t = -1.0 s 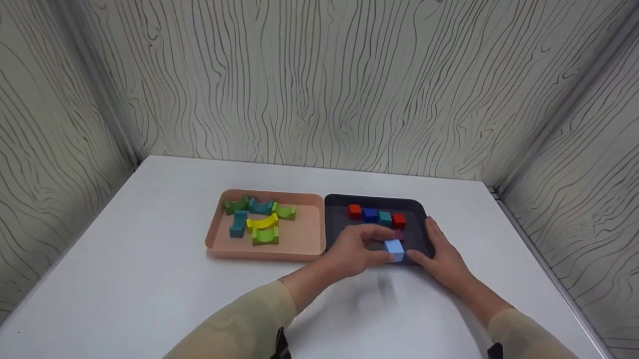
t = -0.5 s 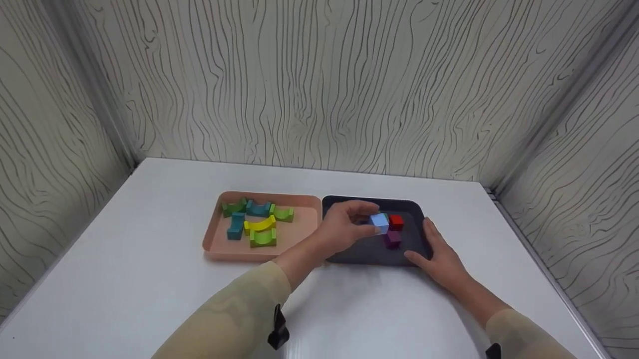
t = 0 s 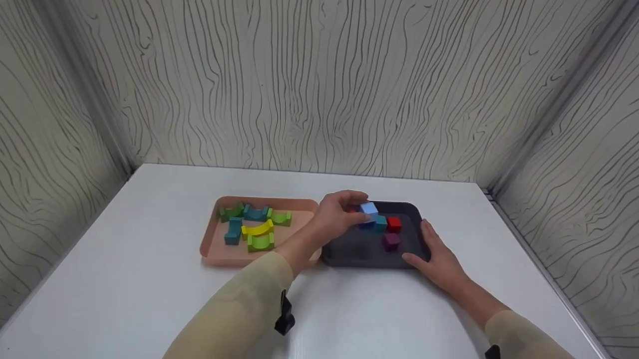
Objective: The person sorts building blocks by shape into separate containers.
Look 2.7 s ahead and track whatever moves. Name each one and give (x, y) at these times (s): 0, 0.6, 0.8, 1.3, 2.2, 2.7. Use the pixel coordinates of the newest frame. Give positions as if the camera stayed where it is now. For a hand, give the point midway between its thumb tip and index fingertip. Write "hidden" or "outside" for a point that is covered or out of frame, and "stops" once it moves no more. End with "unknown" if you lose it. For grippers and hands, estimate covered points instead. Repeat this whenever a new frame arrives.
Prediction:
light blue cube block: (368, 211) (371, 221) (373, 228) (375, 234) stops
left hand: (377, 215) (379, 225) (381, 231) (382, 237) (380, 244) (378, 238)

